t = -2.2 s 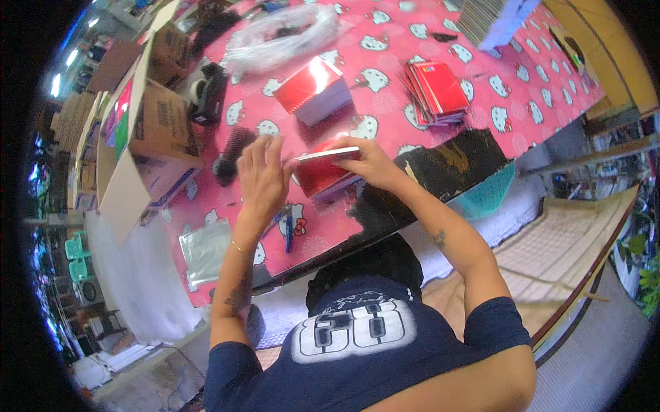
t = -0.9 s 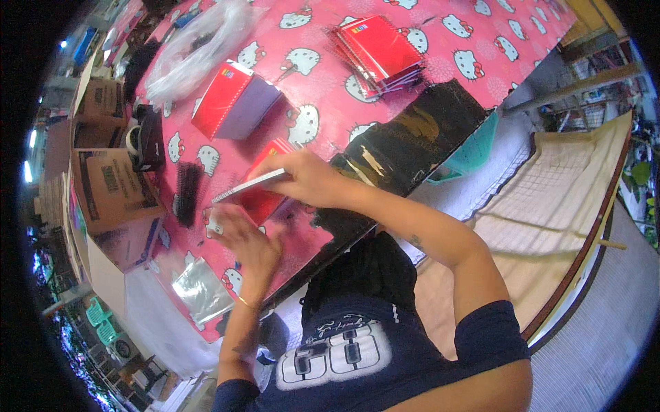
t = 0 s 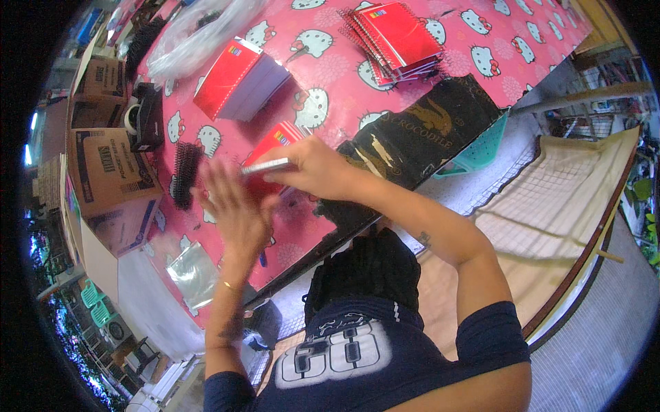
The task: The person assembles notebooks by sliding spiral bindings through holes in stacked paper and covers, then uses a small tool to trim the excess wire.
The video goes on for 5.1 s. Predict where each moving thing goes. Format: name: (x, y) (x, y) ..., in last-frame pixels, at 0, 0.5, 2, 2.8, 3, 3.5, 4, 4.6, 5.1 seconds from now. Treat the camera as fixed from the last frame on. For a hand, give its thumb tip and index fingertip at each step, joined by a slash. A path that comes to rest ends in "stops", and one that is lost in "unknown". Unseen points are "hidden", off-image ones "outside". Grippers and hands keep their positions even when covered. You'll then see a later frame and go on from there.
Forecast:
red notebook: (266, 171) (304, 148) (430, 379) (328, 186) (281, 156) (265, 193) (255, 186) (253, 186) (248, 191)
blue-handled cutting pliers: (263, 255) (263, 255) (263, 255) (263, 255) (263, 255) (263, 255) (263, 255) (269, 217) (254, 238)
black spiral coil: (247, 170) (250, 182) hidden (334, 174) (259, 140) (261, 134) (258, 150) (252, 159) (255, 158)
left hand: (270, 190)/(231, 161) (250, 196)/(226, 161) (287, 294)/(292, 285) (364, 251)/(288, 150) (395, 233)/(303, 146) (346, 186)/(273, 156) (265, 165)/(258, 144) (250, 209)/(268, 198) (254, 202)/(247, 184)
right hand: (270, 181)/(256, 167) (266, 186)/(258, 174) (301, 315)/(300, 299) (323, 192)/(313, 174) (326, 156)/(310, 142) (309, 186)/(264, 122) (274, 153)/(255, 143) (265, 158)/(258, 147) (275, 152)/(267, 140)

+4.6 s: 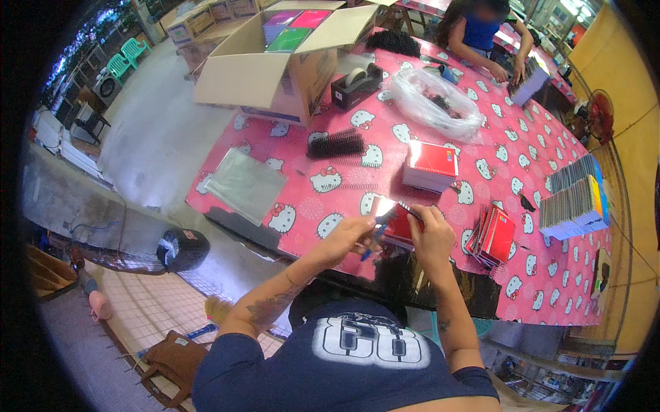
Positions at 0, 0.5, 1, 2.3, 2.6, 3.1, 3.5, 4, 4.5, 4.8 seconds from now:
red notebook: (402, 220) (402, 220) (505, 241) stops
blue-handled cutting pliers: (373, 236) (349, 229) (322, 221) stops
black spiral coil: (407, 208) (403, 208) (492, 238) hidden hidden hidden hidden hidden hidden (492, 236)
left hand: (365, 219)/(374, 226) (376, 221)/(380, 209) outside unknown
right hand: (413, 216)/(417, 209) (416, 219)/(420, 211) (508, 233)/(520, 228) (414, 189)/(416, 171) (438, 211)/(440, 198) (439, 220)/(443, 208) (442, 221)/(447, 209) (445, 230)/(449, 217) (472, 236)/(476, 218) outside

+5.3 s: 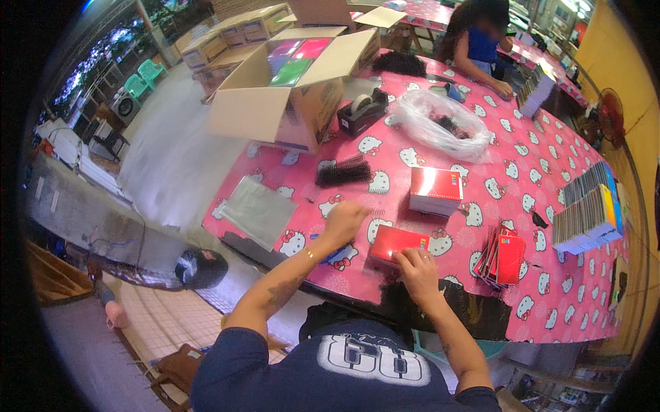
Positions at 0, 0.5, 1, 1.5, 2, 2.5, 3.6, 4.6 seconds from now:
red notebook: (398, 244) (394, 242) (407, 243) (405, 242) (407, 241) (408, 241) (423, 241) (428, 251)
black spiral coil: (367, 212) (366, 217) (380, 228) (362, 232) (374, 228) (382, 227) (411, 227) (432, 251)
left hand: (372, 213)/(365, 211) (366, 224)/(368, 205) (378, 240)/(388, 222) (362, 238)/(358, 229) (372, 231)/(371, 225) (384, 236)/(388, 222) (418, 263)/(412, 220) (431, 273)/(439, 228)
right hand: (402, 266)/(398, 254) (412, 242)/(410, 232) (407, 253)/(410, 234) (410, 249)/(411, 238) (411, 249)/(412, 239) (410, 248)/(411, 236) (420, 247)/(422, 232) (422, 252)/(421, 239)

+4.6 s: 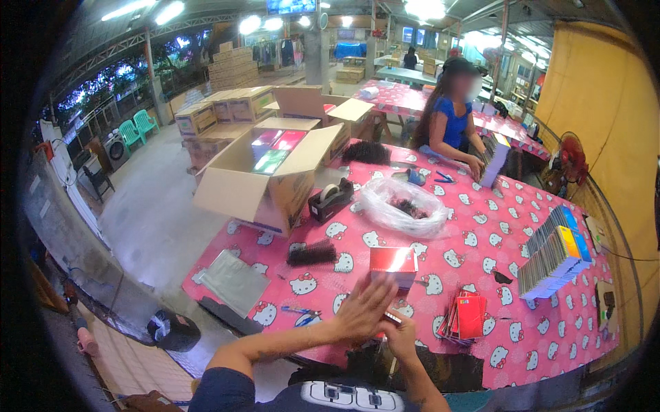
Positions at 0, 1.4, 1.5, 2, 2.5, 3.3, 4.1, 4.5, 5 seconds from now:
red notebook: (388, 317) (363, 315) (366, 312) (357, 315) (360, 316) (473, 308) (471, 314) stops
red notebook: (359, 322) (359, 322) (359, 322) (359, 322) (359, 322) (359, 322) (372, 319) stops
blue-handled cutting pliers: (305, 315) (305, 315) (297, 314) (319, 314) (311, 314) (301, 313) stops
black spiral coil: (390, 315) (366, 304) (370, 302) (362, 305) (363, 307) hidden (459, 312) stops
black spiral coil: hidden hidden hidden hidden hidden hidden (338, 268) (336, 302) (338, 297)
left hand: (390, 334)/(394, 295) (319, 314)/(314, 297) (312, 323)/(308, 307) (333, 314)/(343, 316) (342, 316)/(344, 307) (359, 336)/(367, 326) (343, 273)/(346, 266) (336, 307)/(338, 298) (337, 301)/(338, 294)
right hand: (382, 318)/(380, 306) (380, 311)/(381, 304) (379, 310)/(380, 304) (372, 313)/(374, 306) (373, 315)/(375, 308) (458, 318)/(454, 314) (378, 323)/(378, 312) stops

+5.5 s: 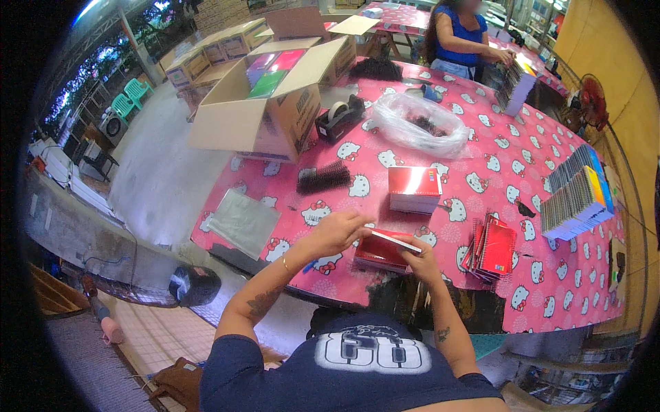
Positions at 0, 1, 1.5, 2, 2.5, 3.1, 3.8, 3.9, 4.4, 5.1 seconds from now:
red notebook: (393, 243) (400, 243) (393, 245) (392, 246) (386, 234) (379, 244) (380, 245) (383, 247) stops
blue-handled cutting pliers: (318, 264) (318, 264) (318, 264) (318, 264) (318, 264) (318, 264) (357, 255) (365, 255) (368, 258) (363, 257)
black spiral coil: (367, 229) (387, 234) (374, 234) (399, 244) (399, 227) (387, 235) (379, 229) (381, 234) stops
left hand: (366, 236)/(368, 225) (393, 269)/(388, 224) (403, 265)/(397, 218) (388, 248)/(393, 233) (400, 285)/(394, 243) (361, 238)/(364, 219) (343, 242)/(351, 240) (354, 244)/(361, 243) stops
right hand: (399, 251)/(393, 239) (395, 248)/(392, 232) (391, 256)/(385, 239) (390, 252)/(388, 238) (395, 244)/(398, 227) (393, 243)/(395, 234) (390, 240)/(393, 232) stops

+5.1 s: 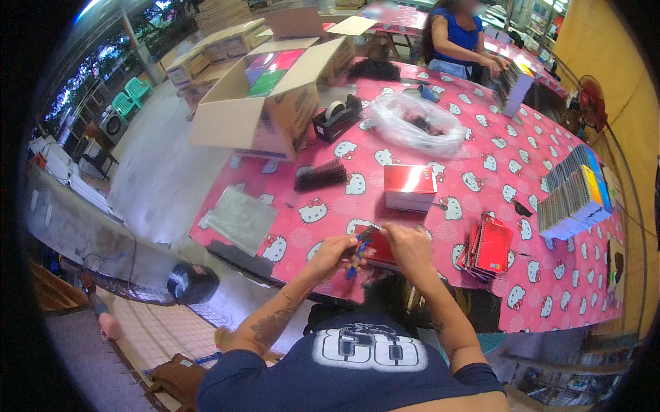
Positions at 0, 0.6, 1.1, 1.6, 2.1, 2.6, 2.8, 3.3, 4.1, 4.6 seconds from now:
red notebook: (381, 244) (502, 233) (499, 244) stops
blue-handled cutting pliers: (358, 251) (305, 241) stops
bundle of black spiral coils: (321, 176) hidden hidden (320, 176) (336, 191) (330, 181) stops
black spiral coil: (378, 229) (489, 234) (489, 242) stops
black spiral coil: hidden hidden hidden hidden hidden (355, 224) (352, 224) (354, 220) (373, 205) (381, 211)
left hand: (355, 240)/(362, 239) (352, 250)/(353, 234) (364, 262)/(376, 252) (345, 186)/(342, 172) (345, 203)/(344, 196) (353, 230)/(353, 224) (352, 231)/(351, 224) (354, 225)/(353, 216) (384, 251)/(372, 209) (388, 247)/(375, 198)
right hand: (384, 232)/(387, 227) (510, 236)/(514, 225) (500, 244)/(515, 235) (395, 248)/(398, 242) (394, 247)/(392, 236) (396, 249)/(391, 235) (396, 247)/(392, 234) (396, 245)/(392, 233) (403, 236)/(401, 223) (399, 238)/(399, 221)

